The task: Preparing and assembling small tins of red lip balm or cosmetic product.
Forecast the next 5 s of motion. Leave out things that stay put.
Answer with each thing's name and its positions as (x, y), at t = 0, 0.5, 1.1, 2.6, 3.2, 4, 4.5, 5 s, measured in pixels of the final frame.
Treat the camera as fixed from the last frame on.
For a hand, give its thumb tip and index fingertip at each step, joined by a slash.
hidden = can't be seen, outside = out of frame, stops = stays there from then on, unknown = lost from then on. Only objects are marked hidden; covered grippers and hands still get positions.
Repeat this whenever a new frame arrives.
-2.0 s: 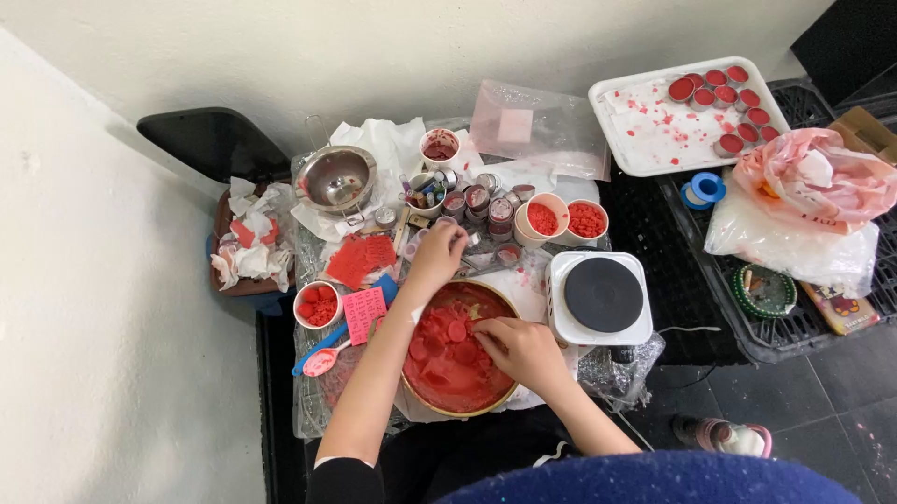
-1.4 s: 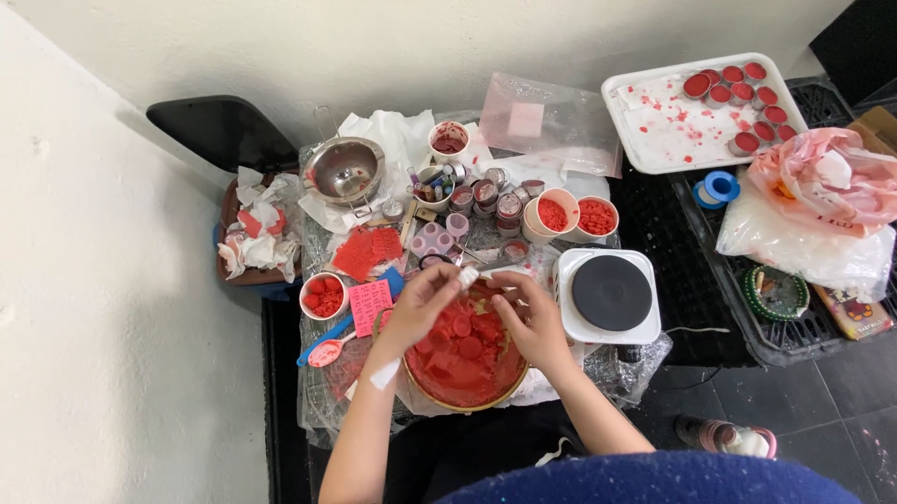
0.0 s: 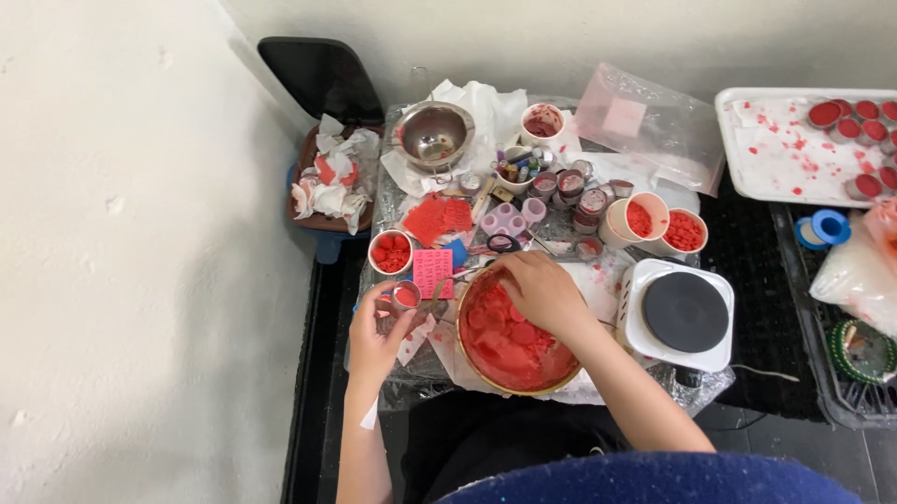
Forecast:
small metal tin with red wax: (405, 295) (423, 289) (451, 279) (487, 291) stops
thin metal pick with pink handle: hidden (445, 243) (525, 211) (530, 303) stops
left hand: (414, 311)/(394, 282) (431, 305)/(415, 275) (436, 280)/(458, 260) (466, 279)/(495, 274) (463, 279)/(495, 275) (470, 284)/(497, 277) stops
right hand: (506, 281)/(499, 267) (466, 272)/(462, 263) (513, 222)/(512, 211) (544, 303)/(550, 302) (548, 303)/(547, 304) stops

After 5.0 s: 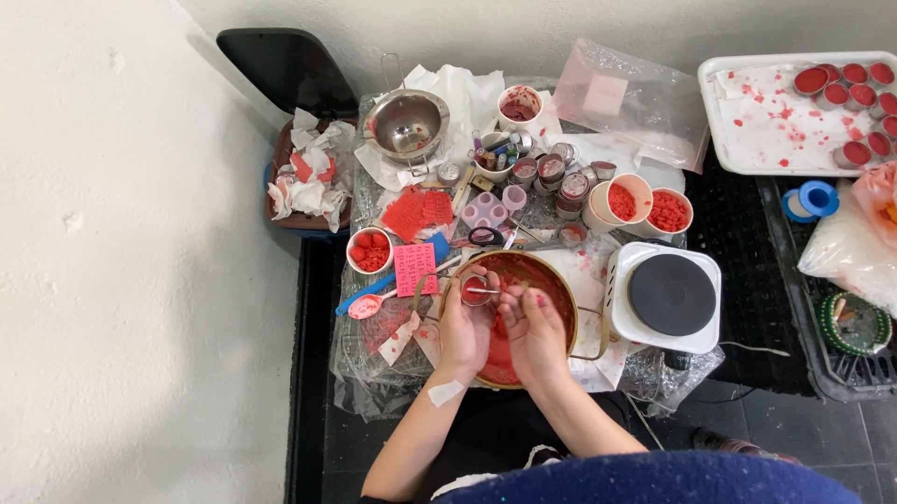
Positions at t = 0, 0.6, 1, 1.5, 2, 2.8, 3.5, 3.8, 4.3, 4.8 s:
small metal tin with red wax: (475, 290) (480, 288) (485, 291) (492, 292) (490, 293) (494, 286) (497, 293) (485, 290) stops
left hand: (454, 279)/(480, 273) (460, 274)/(488, 271) (465, 274)/(495, 276) (476, 272)/(507, 277) (477, 268)/(511, 282) (477, 272)/(506, 279) (491, 276)/(509, 279) (467, 268)/(496, 277) (481, 281)/(503, 274) (474, 282)/(493, 278)
right hand: (535, 293)/(528, 293) (541, 291)/(537, 287) (541, 289)/(530, 285) (543, 284)/(534, 283) (544, 289)/(535, 286) (492, 306)/(490, 295) (499, 309)/(499, 291) (506, 298)/(507, 284) (494, 297)/(501, 282) (484, 292)/(489, 279)

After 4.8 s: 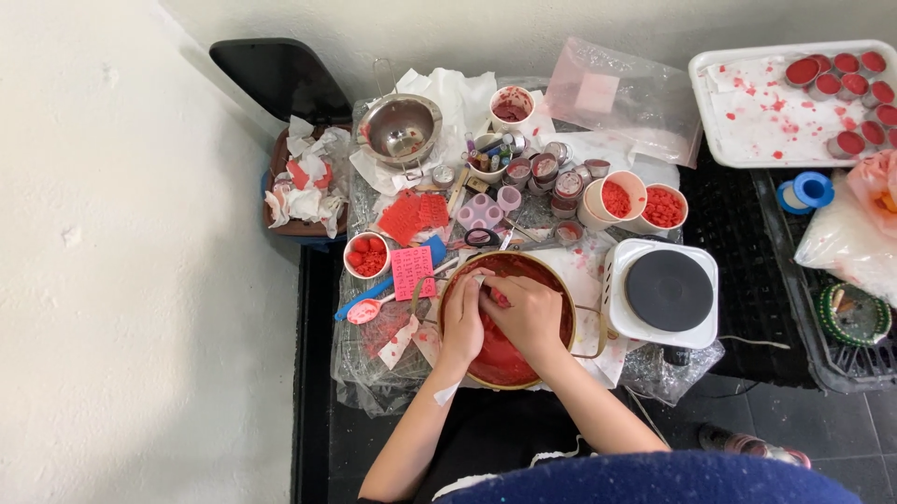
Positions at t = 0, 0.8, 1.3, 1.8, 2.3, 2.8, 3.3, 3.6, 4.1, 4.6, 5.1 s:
thin metal pick with pink handle: (498, 295) (509, 292) (541, 282) (508, 290) (499, 291) (502, 294) (503, 294) (503, 293) (511, 292) (496, 302) (494, 305)
left hand: (472, 281)/(491, 277) (449, 263)/(482, 277) (451, 263)/(485, 266) (455, 270)/(482, 264) (450, 270)/(483, 264) (455, 271)/(494, 273) (459, 268)/(498, 272) (461, 267)/(500, 271) (458, 265)/(495, 266) (468, 270)/(505, 273) (461, 272)/(498, 272)
right hand: (481, 292)/(486, 278) (513, 295)/(512, 285) (554, 282)/(537, 284) (514, 293)/(519, 278) (505, 297)/(498, 284) (506, 298)/(501, 289) (506, 297)/(501, 290) (508, 296)/(503, 289) (501, 302)/(509, 283) (485, 297)/(488, 285) (482, 301)/(483, 284)

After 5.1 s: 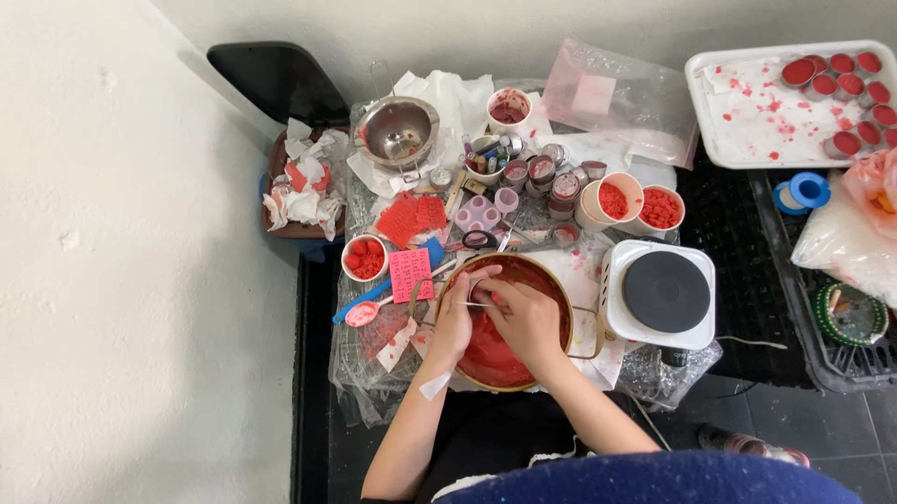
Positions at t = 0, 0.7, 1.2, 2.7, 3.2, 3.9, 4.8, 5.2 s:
thin metal pick with pink handle: (493, 305) (505, 305) (493, 305) (515, 303) (499, 301) stops
left hand: (461, 273)/(497, 273) (471, 271)/(508, 271) (479, 270)/(511, 275) (450, 270)/(472, 271) (442, 266)/(478, 288) (452, 271)/(487, 292) (457, 268)/(483, 286) (463, 268)/(488, 290)
right hand: (482, 302)/(483, 285) (490, 310)/(490, 294) (488, 304)/(493, 292) (519, 308)/(511, 286) (503, 307)/(506, 298) stops

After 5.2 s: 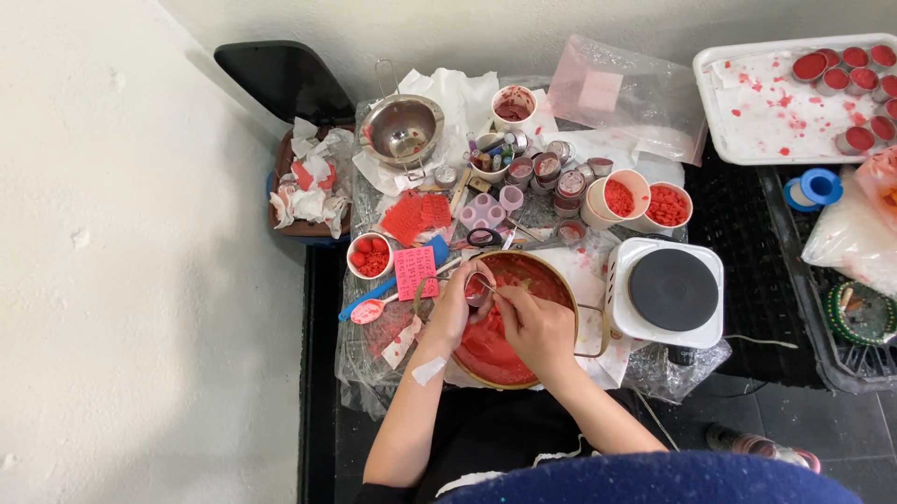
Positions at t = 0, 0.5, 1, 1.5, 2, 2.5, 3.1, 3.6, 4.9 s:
small metal tin with red wax: (478, 290) (470, 285) (480, 293) (477, 297) (475, 293) (470, 288) (474, 289) (493, 280) (508, 284)
thin metal pick with pink handle: (498, 293) (502, 294) (502, 290) (501, 293) (500, 295) (513, 292) (533, 282) (502, 296) (533, 273)
left hand: (464, 262)/(488, 284) (459, 259)/(484, 280) (468, 264)/(488, 287) (472, 266)/(490, 290) (471, 262)/(489, 292) (487, 284)/(492, 282) (496, 297)/(494, 266) (479, 273)/(505, 265) (505, 306)/(500, 267)
right hand: (497, 298)/(503, 293) (505, 300)/(508, 294) (509, 290)/(509, 282) (510, 298)/(506, 289) (509, 301)/(507, 293) (523, 299)/(521, 289) (542, 285)/(541, 275) (495, 299)/(498, 279) (528, 277)/(512, 285)

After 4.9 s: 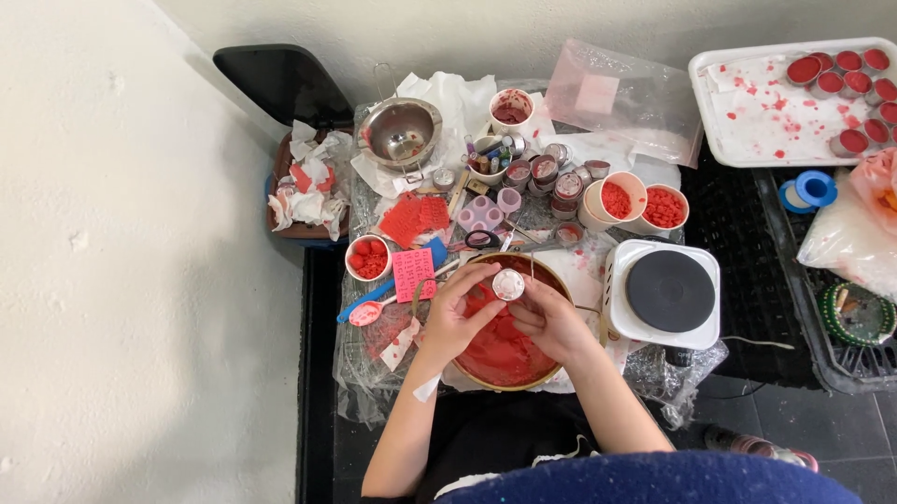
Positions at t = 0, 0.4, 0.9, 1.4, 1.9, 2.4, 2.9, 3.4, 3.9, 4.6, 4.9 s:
small metal tin with red wax: (507, 284) (507, 286) (504, 286) (504, 287) (500, 282) (494, 286) (499, 282) (505, 287) (513, 280) (545, 215) (540, 218)
thin metal pick with pink handle: (533, 273) (527, 274) (543, 281) (523, 290) (499, 300) (520, 286) (522, 280) (521, 284) (527, 284) (541, 289) (543, 263)
left hand: (504, 307)/(499, 267) (506, 306)/(499, 273) (514, 305)/(500, 268) (506, 300)/(499, 267) (482, 275)/(502, 264) (483, 278)/(494, 269) (496, 286)/(504, 268) (498, 286)/(501, 267) (502, 276)/(511, 259) (544, 216)/(543, 197) (530, 225)/(533, 221)
right hand: (527, 278)/(512, 286) (527, 279)/(509, 288) (520, 290)/(514, 292) (514, 299)/(513, 287) (511, 309)/(501, 296) (515, 291)/(522, 280) (517, 284)/(522, 274) (517, 288)/(518, 277) (524, 291)/(530, 278) (543, 307)/(538, 291) (552, 282)/(547, 261)

